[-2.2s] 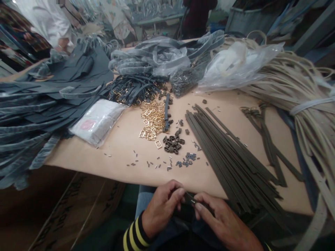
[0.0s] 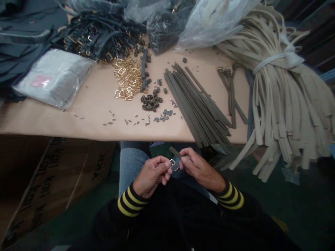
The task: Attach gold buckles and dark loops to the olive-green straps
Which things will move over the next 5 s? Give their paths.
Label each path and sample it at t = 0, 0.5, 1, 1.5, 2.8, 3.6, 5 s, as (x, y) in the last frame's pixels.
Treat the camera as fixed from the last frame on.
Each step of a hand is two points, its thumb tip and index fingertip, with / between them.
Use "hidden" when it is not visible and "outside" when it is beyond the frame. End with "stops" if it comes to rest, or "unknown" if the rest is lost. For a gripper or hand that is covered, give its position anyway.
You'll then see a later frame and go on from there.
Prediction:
olive-green strap: (177, 154) (181, 167) (178, 166) (173, 167) (172, 164) (178, 174) (183, 173)
gold buckle: (172, 163) (172, 162) (182, 168) (179, 170) (177, 167) (176, 174) (173, 172)
left hand: (173, 162)/(170, 166) (171, 159)/(169, 163) (181, 166)/(179, 175) (179, 167)/(174, 166) (177, 166)/(175, 166) (174, 172)/(176, 174) (177, 174)/(171, 169)
right hand: (182, 159)/(179, 159) (184, 169)/(184, 173) (180, 168)/(181, 167) (178, 170)/(176, 169) (175, 166)/(181, 163) (176, 174)/(178, 174) (177, 177)/(175, 177)

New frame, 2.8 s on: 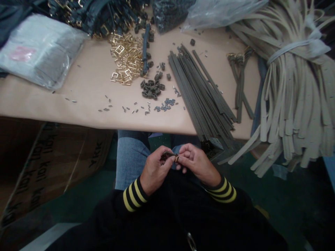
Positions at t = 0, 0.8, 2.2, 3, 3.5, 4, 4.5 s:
olive-green strap: (171, 156) (177, 167) (182, 166) (180, 170) (174, 166) (166, 149) (171, 147)
gold buckle: (176, 159) (175, 166) (172, 164) (167, 167) (165, 165) (156, 152) (159, 154)
left hand: (176, 158)/(175, 158) (173, 165)/(175, 167) (176, 166)/(170, 161) (173, 171)/(166, 164) (172, 166)/(166, 164) (158, 150)/(158, 156) (157, 149)/(156, 155)
right hand: (174, 158)/(180, 155) (175, 166)/(177, 166) (176, 169)/(173, 169) (175, 174)/(177, 173) (175, 168)/(174, 169) (162, 146)/(158, 145) (151, 96)/(153, 100)

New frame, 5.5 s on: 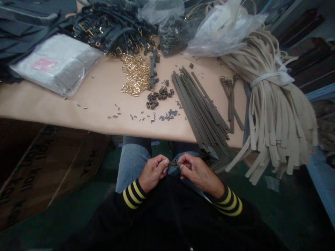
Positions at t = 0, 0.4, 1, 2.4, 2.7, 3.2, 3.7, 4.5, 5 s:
olive-green strap: (176, 164) (175, 167) (175, 165) (174, 169) (174, 169) (177, 168) (179, 171) (178, 172) (175, 172)
gold buckle: (169, 164) (168, 164) (168, 165) (165, 170) (165, 171) (164, 168) (167, 169) (169, 171) (170, 172)
dark loop: (179, 165) (176, 167) (176, 165) (173, 168) (173, 168) (172, 168) (176, 170) hidden hidden
left hand: (170, 160)/(167, 167) (171, 161)/(168, 168) (169, 159)/(170, 167) (171, 170)/(173, 173) (170, 171)/(173, 171) (173, 168)/(172, 172) (174, 168)/(175, 170) (174, 169)/(173, 174) (176, 173)/(180, 171)
right hand: (179, 167)/(178, 167) (176, 167)/(175, 167) (177, 166)/(177, 166) (175, 170)/(175, 172) (175, 171)/(176, 172) (183, 168)/(181, 160) (180, 173)/(184, 178) (177, 175)/(182, 183) (181, 174)/(182, 180)

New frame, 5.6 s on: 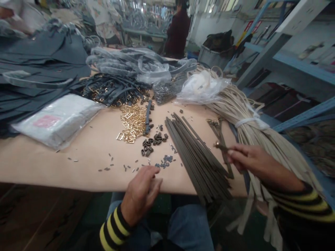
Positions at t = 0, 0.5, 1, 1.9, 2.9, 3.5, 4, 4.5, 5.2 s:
gold buckle: (217, 144) (221, 122) stops
olive-green strap: (199, 138) (195, 131) (172, 207) (165, 233) (168, 238) (166, 234) (166, 223) (165, 214) (169, 223)
left hand: (158, 183)/(161, 173) (153, 166)/(155, 162) (151, 189)/(157, 193) (155, 209)/(154, 217) (159, 213)/(156, 222) (166, 219)/(164, 228) (162, 228)/(168, 231) (159, 222)/(160, 219) (157, 210)/(157, 216)
right hand: (226, 154)/(224, 158) (194, 131)/(193, 133) unknown

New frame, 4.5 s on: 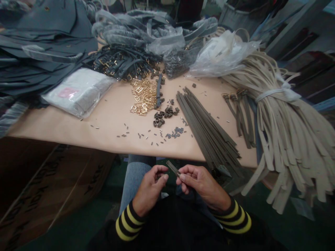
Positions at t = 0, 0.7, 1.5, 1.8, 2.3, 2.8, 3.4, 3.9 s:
olive-green strap: (175, 170) (178, 177) (177, 167) (178, 164) (183, 163) (184, 167) (180, 175) (178, 152)
dark loop: hidden hidden hidden hidden (163, 128) (176, 163) (180, 175) (183, 155)
left hand: (170, 174)/(171, 174) (169, 167)/(168, 172) (160, 122)/(160, 123) (158, 125)/(159, 124) (164, 129)/(161, 130) (181, 165)/(174, 165) (182, 171)/(178, 177) (146, 116)/(148, 116)
right hand: (178, 175)/(179, 175) (186, 183)/(182, 184) (176, 164)/(177, 172) (178, 164)/(178, 171) (186, 167)/(185, 173) (189, 173)/(189, 182) (181, 178)/(182, 181) (184, 157)/(183, 163)

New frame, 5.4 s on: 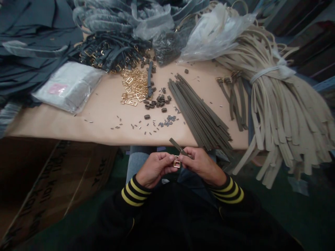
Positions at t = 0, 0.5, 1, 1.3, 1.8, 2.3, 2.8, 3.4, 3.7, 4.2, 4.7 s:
olive-green strap: (179, 148) (181, 150) (180, 153) (180, 152) (180, 154) (179, 162) (180, 165) (180, 165) (179, 167) (186, 179) (178, 175)
dark loop: (183, 152) (185, 154) (184, 157) (184, 156) (184, 159) hidden hidden hidden hidden (190, 180) hidden
gold buckle: (177, 162) (178, 166) (179, 168) (179, 168) (178, 168) (177, 171) (178, 177) (179, 177) (178, 175) (178, 175) (183, 179)
left hand: (178, 157)/(178, 162) (177, 160)/(178, 166) (181, 165)/(177, 166) (181, 165)/(181, 162) (179, 162)/(174, 167) (179, 167)/(175, 171) (178, 171)/(176, 179) (179, 175)/(176, 180) (178, 173)/(175, 180) (177, 174)/(176, 178) (184, 179)/(184, 187)
right hand: (178, 157)/(182, 163) (179, 160)/(183, 166) (179, 163)/(183, 167) (179, 162)/(182, 167) (178, 164)/(178, 172) (177, 170)/(182, 180) (177, 173)/(186, 184) (178, 172)/(185, 184) (183, 168)/(185, 177) (191, 179)/(192, 184) (183, 179)/(181, 173)

